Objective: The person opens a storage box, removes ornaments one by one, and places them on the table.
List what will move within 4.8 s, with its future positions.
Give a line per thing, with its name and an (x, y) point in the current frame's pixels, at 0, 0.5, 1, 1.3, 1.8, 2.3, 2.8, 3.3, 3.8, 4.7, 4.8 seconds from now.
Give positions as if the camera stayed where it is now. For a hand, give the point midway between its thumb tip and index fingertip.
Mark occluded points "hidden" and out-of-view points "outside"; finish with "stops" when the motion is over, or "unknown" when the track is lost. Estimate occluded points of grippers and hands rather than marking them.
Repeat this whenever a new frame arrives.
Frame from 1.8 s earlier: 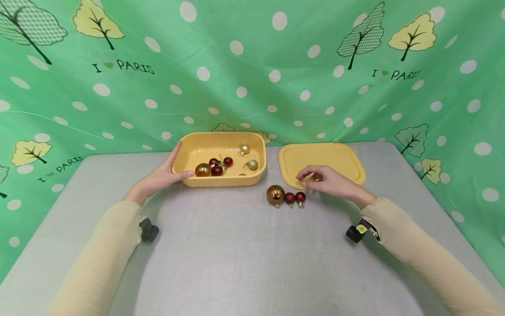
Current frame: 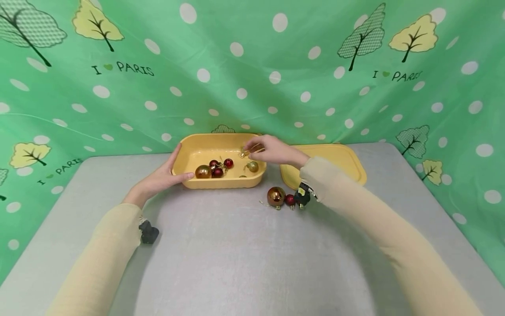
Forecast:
small pale gold ball ornament: (245, 151) (245, 151) (241, 157) (240, 165) (241, 169) (238, 159) (248, 162) (267, 168) (293, 177) (314, 194) (314, 195)
right hand: (244, 153) (237, 142) (231, 154) (230, 159) (231, 165) (231, 154) (242, 161) (262, 168) (289, 178) (311, 196) (310, 198)

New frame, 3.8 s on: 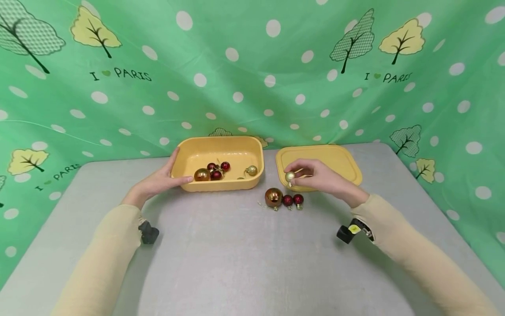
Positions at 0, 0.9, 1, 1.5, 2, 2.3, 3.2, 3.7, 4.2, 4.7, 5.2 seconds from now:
small pale gold ball ornament: (290, 177) (311, 194) (310, 195) (309, 197) (308, 199) (308, 199) (309, 200) (309, 200) hidden hidden hidden
small pale gold ball ornament: (241, 179) (241, 179) (241, 179) (241, 179) (241, 179) (241, 179) (241, 179) (241, 179) (241, 179) (235, 178) (230, 177)
right hand: (286, 178) (308, 196) (307, 198) (306, 200) (307, 200) (309, 198) (294, 173) (271, 165) (246, 167) (222, 177) (222, 181)

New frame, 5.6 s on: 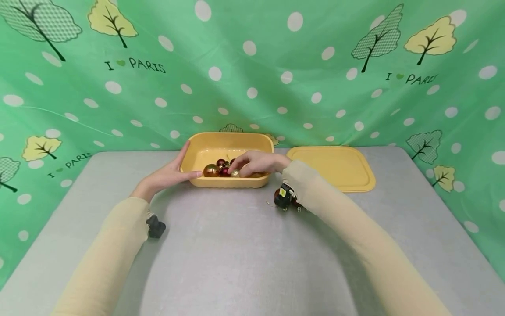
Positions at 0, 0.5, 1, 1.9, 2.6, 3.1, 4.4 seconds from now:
small red ball ornament: (224, 172) (224, 172) (224, 172) (222, 171) (226, 161) (240, 155) (314, 180)
right hand: (231, 176) (231, 169) (229, 170) (216, 175) (221, 162) (236, 156) (309, 180)

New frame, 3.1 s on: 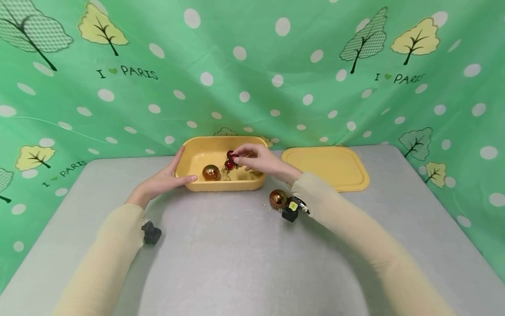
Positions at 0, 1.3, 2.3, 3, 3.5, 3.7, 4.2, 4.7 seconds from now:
small red ball ornament: (234, 158) (308, 180) (327, 198) stops
right hand: (230, 159) (304, 181) (324, 198) (321, 202) (321, 201) (322, 200) (315, 184) (294, 175)

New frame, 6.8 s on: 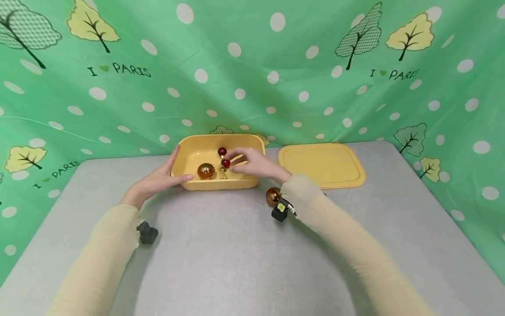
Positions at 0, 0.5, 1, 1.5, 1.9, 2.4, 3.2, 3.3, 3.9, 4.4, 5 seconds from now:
large shiny gold ball ornament: (206, 171) (206, 171) (205, 171) (207, 169) (216, 163) (236, 163) (261, 183) (262, 186) (275, 204) (282, 215) (281, 219)
right hand: (224, 165) (208, 167) (199, 167) (200, 167) (211, 160) (232, 160) (258, 182) (260, 185) (272, 204) (279, 215) (279, 219)

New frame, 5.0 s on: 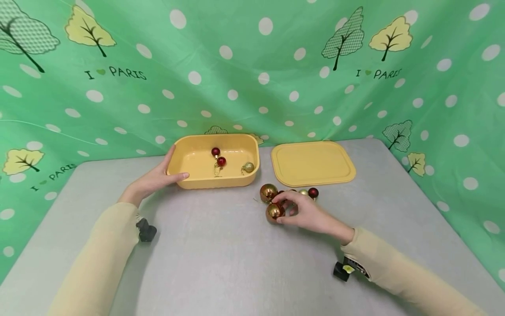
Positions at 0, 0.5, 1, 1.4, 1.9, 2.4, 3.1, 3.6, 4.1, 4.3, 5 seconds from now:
right hand: (272, 214) (271, 214) (275, 208) (278, 194) (266, 181) (243, 170) (219, 172) (207, 176) (203, 179) stops

